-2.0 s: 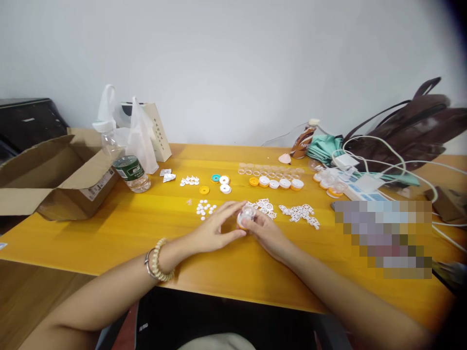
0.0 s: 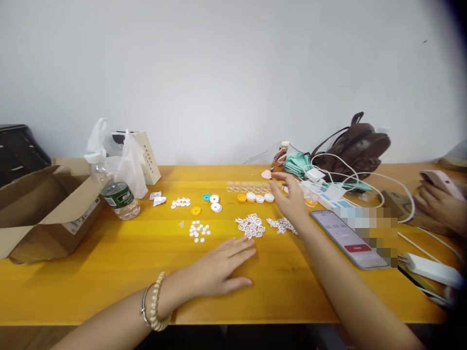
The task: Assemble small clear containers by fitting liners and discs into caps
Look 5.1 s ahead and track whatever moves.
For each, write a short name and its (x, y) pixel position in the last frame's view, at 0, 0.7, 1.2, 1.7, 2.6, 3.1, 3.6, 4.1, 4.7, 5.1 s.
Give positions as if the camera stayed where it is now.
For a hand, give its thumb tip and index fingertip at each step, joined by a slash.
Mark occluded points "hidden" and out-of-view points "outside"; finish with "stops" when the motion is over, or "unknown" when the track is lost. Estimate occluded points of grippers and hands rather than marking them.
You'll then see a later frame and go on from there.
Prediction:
small clear plastic cup: hidden hidden (278, 186) (255, 186) (216, 186) stops
left hand: (248, 284)/(256, 249) (277, 185)/(275, 180) (285, 189)/(283, 186) unknown
right hand: (275, 182)/(274, 176) (297, 203)/(293, 203) (300, 202)/(295, 203) (298, 203)/(294, 204) (284, 203)/(279, 203) (285, 203)/(279, 202) (285, 203)/(278, 202) (285, 203)/(279, 201) (287, 202)/(279, 202) (293, 206)/(285, 206)

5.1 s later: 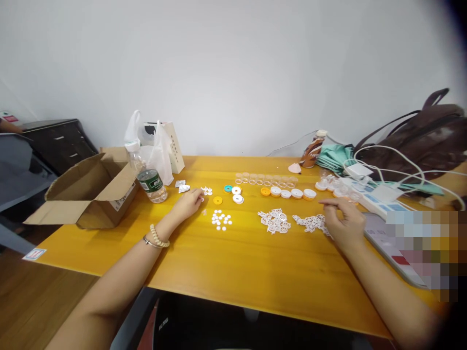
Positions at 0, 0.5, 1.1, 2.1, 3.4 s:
small white disc with peg: (202, 193) (239, 236) (239, 235) (239, 235) hidden
orange round cap: (217, 200) (217, 200) (219, 200) (234, 213) (241, 233)
left hand: (201, 198)/(204, 197) (239, 237)/(243, 238) (212, 203)/(217, 198) (227, 218)/(229, 218) unknown
right hand: (330, 205)/(320, 204) (326, 210)/(315, 209) (301, 217)/(293, 218) (295, 221)/(287, 224) unknown

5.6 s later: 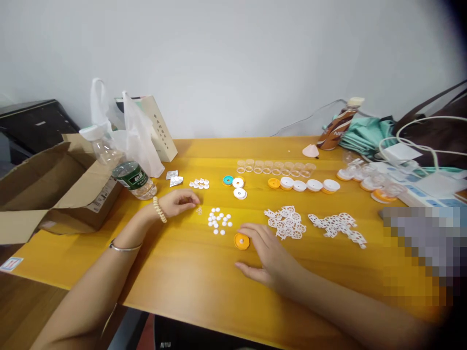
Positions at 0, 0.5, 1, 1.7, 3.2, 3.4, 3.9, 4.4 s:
orange round cap: (242, 241) (242, 242) (249, 237) (252, 232) (251, 233) stops
left hand: (197, 205)/(198, 205) (198, 213)/(196, 210) (199, 207)/(197, 210) (247, 232)/(252, 230) (241, 242)/(253, 234) (240, 242)/(252, 234) (249, 232)/(253, 232) (248, 234)/(250, 233)
right hand: (241, 260)/(239, 234) (248, 250)/(243, 235) (255, 244)/(250, 227) (257, 240)/(252, 223) (256, 240)/(251, 236) (256, 240)/(251, 237) (255, 241)/(252, 230) (256, 241)/(252, 232)

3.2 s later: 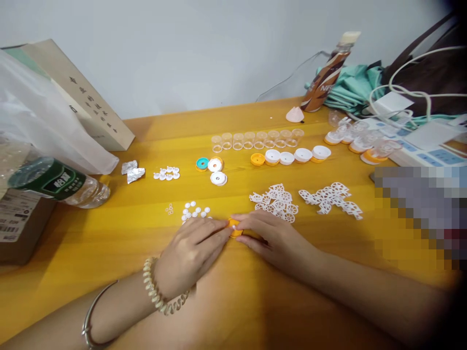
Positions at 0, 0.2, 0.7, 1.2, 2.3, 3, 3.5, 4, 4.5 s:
small white round disc: hidden hidden hidden hidden (187, 206) (193, 204) (207, 215) (224, 227) (229, 228)
left hand: (223, 243)/(236, 230) (222, 242)/(236, 229) (232, 229)/(236, 226) (230, 231)/(232, 229) (185, 207)/(189, 206) (194, 202)/(194, 204) (198, 203)/(199, 203) (219, 230)/(222, 228) (221, 235)/(227, 231)

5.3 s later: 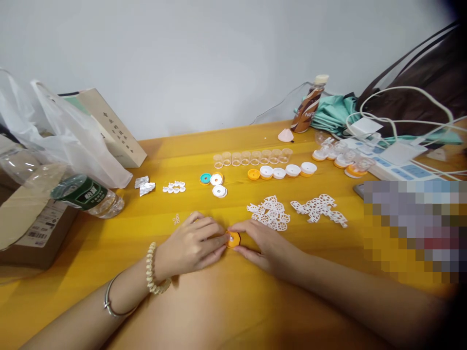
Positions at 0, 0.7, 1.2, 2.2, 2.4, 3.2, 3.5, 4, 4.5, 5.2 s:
orange round cap: (233, 239) (233, 239) (233, 240) (231, 241) (232, 240) (236, 240) (236, 240) (235, 241) (234, 239) (236, 229)
small white round disc: (230, 236) (230, 236) (232, 236) (232, 237) (232, 237) hidden hidden (233, 236) (236, 233) (237, 224)
small white round disc: hidden hidden (211, 228) (214, 227) (214, 227) (232, 242) (233, 242) (231, 246) (233, 244) (235, 234)
left hand: (222, 247)/(231, 238) (215, 240)/(228, 232) (212, 232)/(214, 226) (215, 228)/(214, 226) (214, 226)/(214, 225) (225, 254)/(227, 251) (225, 253)/(229, 250) (221, 245)/(230, 241) (226, 247)/(232, 232) (230, 240)/(236, 221)
right hand: (238, 246)/(231, 237) (237, 246)/(232, 236) (239, 251)/(230, 232) (237, 247)/(233, 239) (237, 247)/(233, 243) (237, 249)/(230, 236) (237, 250)/(230, 236) (238, 249)/(231, 236) (241, 249)/(235, 230) (239, 245)/(238, 220)

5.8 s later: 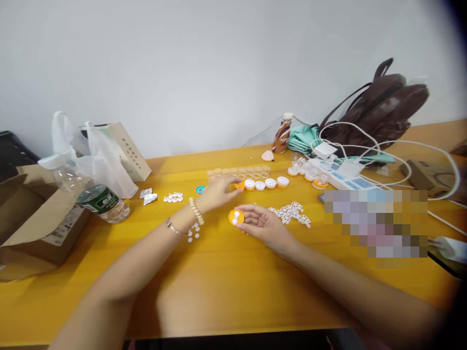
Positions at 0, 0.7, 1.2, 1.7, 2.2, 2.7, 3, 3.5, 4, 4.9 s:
orange round cap: (236, 217) (234, 224) (232, 228) (233, 229) (233, 231) (233, 233) (233, 233) (235, 235) (235, 236) (234, 240)
small white round disc: (237, 214) (234, 221) (233, 224) (232, 225) (232, 228) hidden hidden hidden hidden hidden
small white round disc: (235, 222) (233, 228) (232, 232) (231, 235) (230, 236) hidden hidden hidden hidden hidden
white cup-shaped liner: (250, 184) (218, 198) (215, 226) (220, 227) (222, 229) (224, 233) (224, 230) (227, 234) (227, 236) (227, 241)
left hand: (242, 191)/(242, 183) (214, 199)/(220, 185) (215, 228)/(219, 215) (219, 235)/(223, 218) (221, 236)/(223, 223) (224, 242)/(226, 225) (222, 236)/(224, 223) (225, 239)/(228, 228) (227, 244)/(230, 229) (225, 249)/(228, 233)
right hand: (237, 225)/(235, 211) (236, 233)/(233, 217) (234, 236)/(231, 221) (233, 239)/(229, 223) (233, 242)/(228, 225) (232, 245)/(225, 229) (232, 244)/(226, 228) (232, 245)/(225, 230) (233, 249)/(228, 229) (231, 252)/(232, 236)

